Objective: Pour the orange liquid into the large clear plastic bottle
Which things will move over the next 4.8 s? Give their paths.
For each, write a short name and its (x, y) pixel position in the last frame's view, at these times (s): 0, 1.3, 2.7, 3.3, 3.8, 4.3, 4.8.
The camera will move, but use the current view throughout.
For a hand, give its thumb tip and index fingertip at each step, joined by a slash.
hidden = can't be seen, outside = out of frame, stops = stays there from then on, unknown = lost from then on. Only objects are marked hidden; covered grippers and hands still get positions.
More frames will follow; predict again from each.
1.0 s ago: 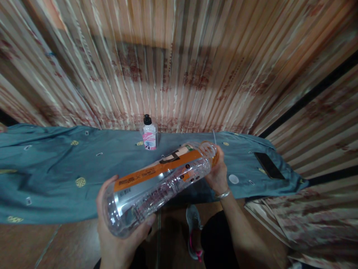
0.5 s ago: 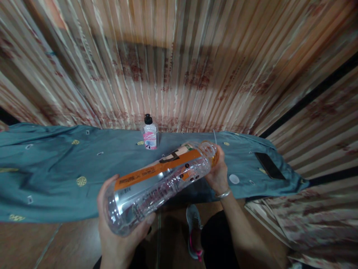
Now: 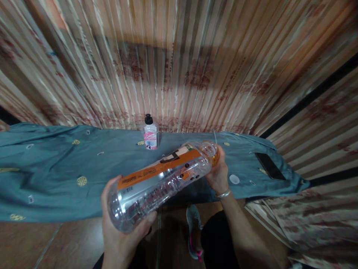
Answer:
large clear plastic bottle with orange label: (158, 185) (155, 182) (155, 180) (154, 178) (154, 177) (156, 177) (158, 177)
left hand: (154, 205)/(119, 179) (148, 201)/(115, 175) (146, 197)/(115, 172) (144, 196)/(120, 173) (144, 195)/(123, 173) (146, 196)/(126, 174) (147, 194)/(126, 173)

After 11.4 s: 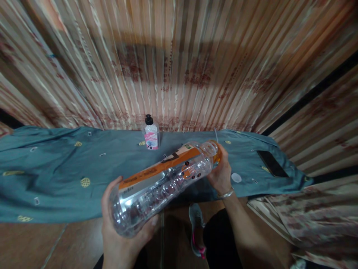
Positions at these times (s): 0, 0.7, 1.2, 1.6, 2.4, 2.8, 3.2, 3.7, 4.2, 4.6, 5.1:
left hand: (155, 207)/(123, 178) (155, 205)/(120, 179) (156, 204)/(121, 179) (152, 208)/(117, 179) (155, 206)/(119, 179) (154, 207)/(117, 179) (154, 207)/(117, 178) (153, 207)/(116, 176) (154, 207)/(117, 177) (154, 207)/(117, 177) (153, 206)/(120, 179)

